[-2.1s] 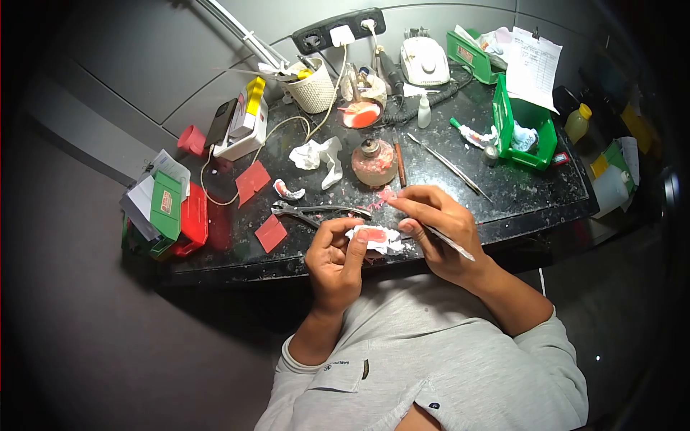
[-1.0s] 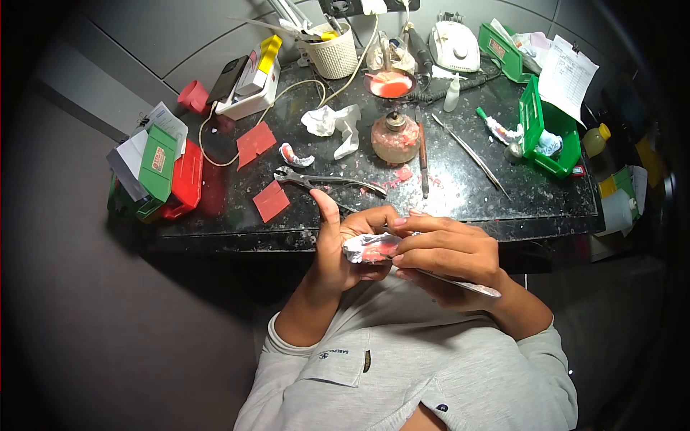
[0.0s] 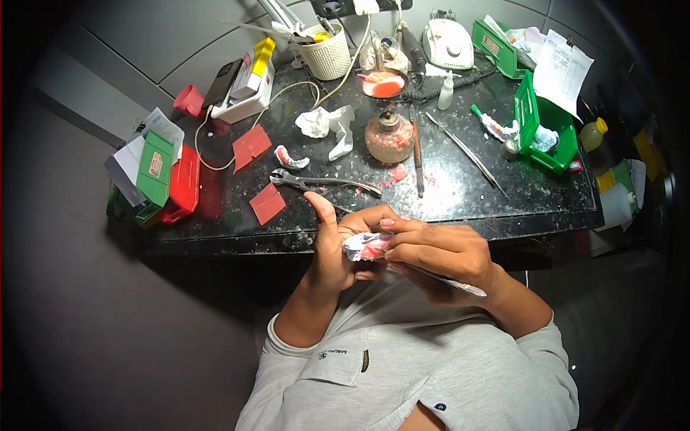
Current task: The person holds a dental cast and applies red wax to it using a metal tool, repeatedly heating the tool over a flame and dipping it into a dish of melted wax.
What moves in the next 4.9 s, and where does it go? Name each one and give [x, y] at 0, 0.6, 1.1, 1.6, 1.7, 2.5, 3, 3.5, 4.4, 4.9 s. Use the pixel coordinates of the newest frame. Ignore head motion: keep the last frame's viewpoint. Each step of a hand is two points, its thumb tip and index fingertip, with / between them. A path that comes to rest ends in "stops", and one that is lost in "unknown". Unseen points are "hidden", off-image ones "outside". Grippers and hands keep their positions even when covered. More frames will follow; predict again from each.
flat steel scalpel: [433, 276] [440, 274] [446, 271] [435, 270] [435, 270] [442, 265] [439, 263] [440, 263] [448, 262] [453, 259]
left hand: [296, 189]/[389, 234] [297, 190]/[398, 231] [297, 189]/[399, 234] [296, 188]/[394, 235] [296, 185]/[394, 234] [301, 190]/[399, 220] stops
right hand: [399, 258]/[397, 250] [407, 260]/[404, 248] [411, 261]/[410, 250] [398, 260]/[396, 249] [399, 259]/[396, 250] [405, 253]/[404, 245] [401, 252]/[400, 243] [413, 259]/[403, 238] [420, 255]/[414, 238] [415, 253]/[413, 238]

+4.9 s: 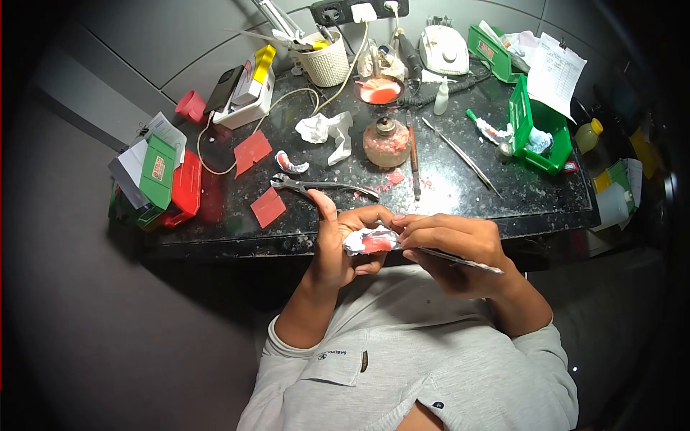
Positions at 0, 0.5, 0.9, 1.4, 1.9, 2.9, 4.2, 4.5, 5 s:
white dental cast with red wax: [371, 240] [368, 240] [371, 239] [373, 239] [367, 240] [368, 238] [377, 231] [372, 231] [378, 207]
flat steel scalpel: [448, 258] [432, 266] [434, 261] [443, 253] [435, 254] [440, 253] [453, 233] [427, 250] [484, 179]
left hand: [300, 189]/[397, 226] [300, 188]/[394, 224] [302, 187]/[397, 224] [303, 186]/[398, 224] [302, 182]/[403, 210] [304, 181]/[402, 214] [306, 182]/[398, 213] [306, 182]/[395, 207] [363, 201]/[394, 184]
right hand: [412, 253]/[409, 237] [397, 254]/[396, 245] [414, 262]/[401, 237] [413, 250]/[408, 235] [396, 249]/[397, 237] [404, 245]/[401, 232] [416, 223]/[422, 214] [398, 243]/[399, 233] [458, 161]/[459, 162]

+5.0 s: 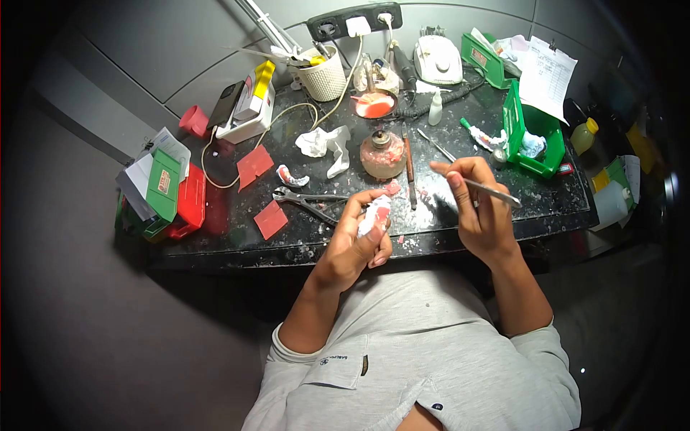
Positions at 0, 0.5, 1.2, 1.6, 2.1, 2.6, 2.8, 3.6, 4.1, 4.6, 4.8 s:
white dental cast with red wax: [374, 218] [366, 206] [367, 205] [366, 204] [361, 205] [355, 215] [360, 210] [370, 227] stops
flat steel scalpel: [478, 186] [462, 202] [462, 202] [462, 202] [462, 202] [470, 201] [473, 198] [442, 231] stops
left hand: [358, 212]/[390, 194] [399, 231]/[357, 176] [403, 229]/[346, 173] [403, 230]/[343, 175] [401, 231]/[332, 176] [410, 258]/[330, 191] [413, 252]/[325, 178] [415, 273]/[351, 200] stops
right hand: [450, 170]/[451, 171] [465, 252]/[465, 230] [567, 390]/[529, 385] [570, 380]/[536, 374] [546, 365]/[529, 351] [484, 205]/[485, 199] [490, 198]/[489, 197] [406, 229]/[405, 219] stops

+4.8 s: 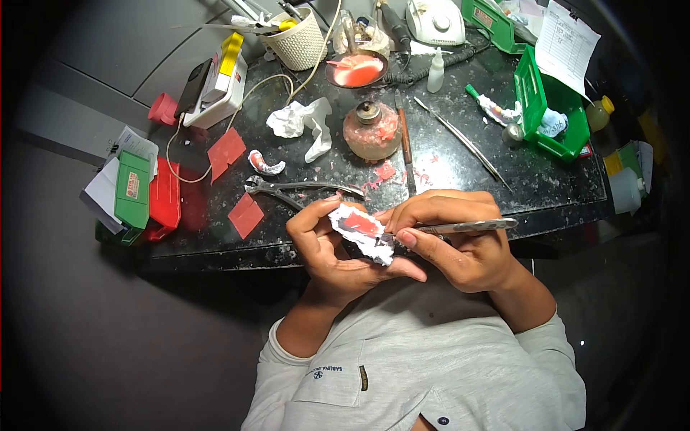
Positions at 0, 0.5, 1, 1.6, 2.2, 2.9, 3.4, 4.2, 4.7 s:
white dental cast with red wax: [362, 232] [365, 235] [365, 234] [354, 226] [359, 234] [351, 249] [350, 251] [355, 251] [358, 251]
flat steel scalpel: [446, 228] [451, 221] [449, 214] [474, 203] [462, 260] [441, 284] [431, 283] [441, 279] [447, 277]
left hand: [419, 287]/[335, 199] [415, 295]/[339, 197] [403, 304]/[347, 190] [321, 294]/[360, 178] [333, 288]/[371, 186] [320, 263]/[382, 223] [330, 259]/[383, 232] [337, 257]/[385, 233] [337, 254]/[385, 235]
right hand: [407, 234]/[402, 225] [411, 232]/[407, 226] [415, 226]/[406, 226] [438, 208]/[426, 191] [403, 242]/[398, 217] [389, 267]/[387, 246] [382, 272]/[382, 253] [388, 266]/[389, 249] [399, 266]/[395, 248]

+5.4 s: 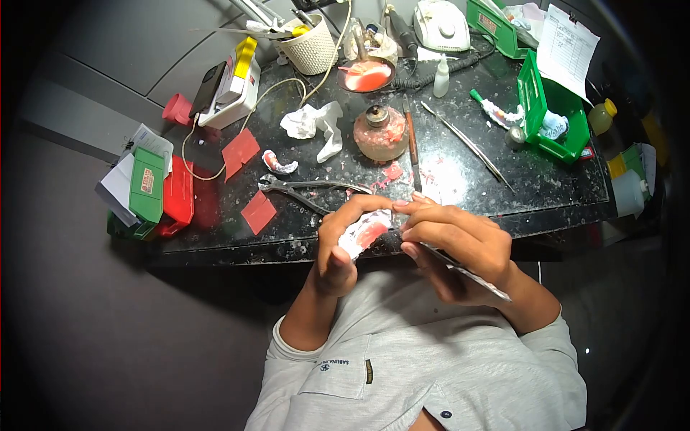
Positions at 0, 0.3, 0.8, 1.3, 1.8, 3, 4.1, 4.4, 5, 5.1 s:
white dental cast with red wax: [365, 233] [380, 232] [377, 231] [378, 230] [374, 230] [347, 210] [398, 240] stops
flat steel scalpel: [455, 265] [451, 261] [445, 265] [455, 256] [447, 268] [521, 161] [461, 222] [461, 220] stops
left hand: [326, 254]/[390, 205] [398, 309]/[383, 187] [398, 304]/[379, 185] [394, 293]/[385, 188] [362, 289]/[381, 186] [303, 204]/[359, 153] [388, 222]/[405, 214] [389, 220]/[407, 214] [385, 213]/[410, 218] [389, 214]/[413, 217]
right hand: [407, 243]/[411, 233] [407, 234]/[408, 218] [403, 234]/[401, 223] [406, 239]/[405, 224] [401, 246]/[400, 236] [473, 162]/[472, 159] [419, 232]/[412, 203] [419, 227]/[408, 204] [419, 218]/[410, 209] [420, 217]/[412, 213]

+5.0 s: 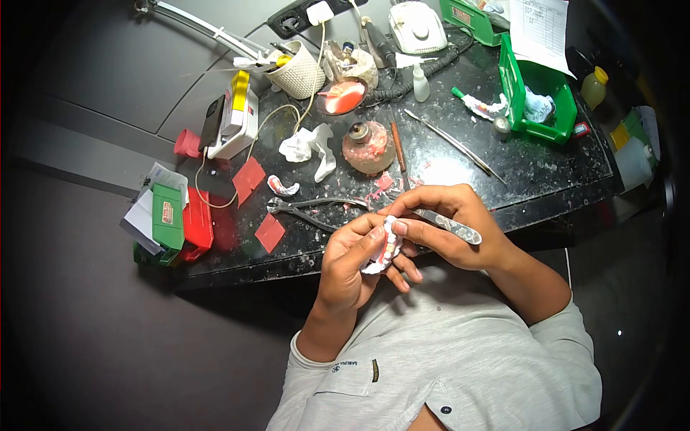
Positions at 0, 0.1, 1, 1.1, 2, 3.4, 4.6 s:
white dental cast with red wax: [385, 246] [385, 247] [389, 246] [389, 244] [329, 240] [277, 143] [278, 147]
flat steel scalpel: [433, 218] [434, 218] [433, 220] [433, 218] [426, 174] [437, 168] [437, 168]
wooden-handled wax knife: [399, 151] [399, 151] [399, 151] [399, 151] [399, 151] [393, 85] [392, 88]
left hand: [371, 223]/[398, 225] [373, 224]/[401, 223] [381, 221]/[405, 226] [378, 219]/[404, 224] [333, 275]/[346, 190] [271, 129]/[276, 107] [272, 134]/[281, 100]
right hand: [400, 224]/[393, 217] [401, 223]/[395, 220] [399, 232]/[393, 223] [399, 230]/[395, 221] [426, 128]/[428, 121] [405, 61]/[402, 61] [410, 69]/[403, 66]

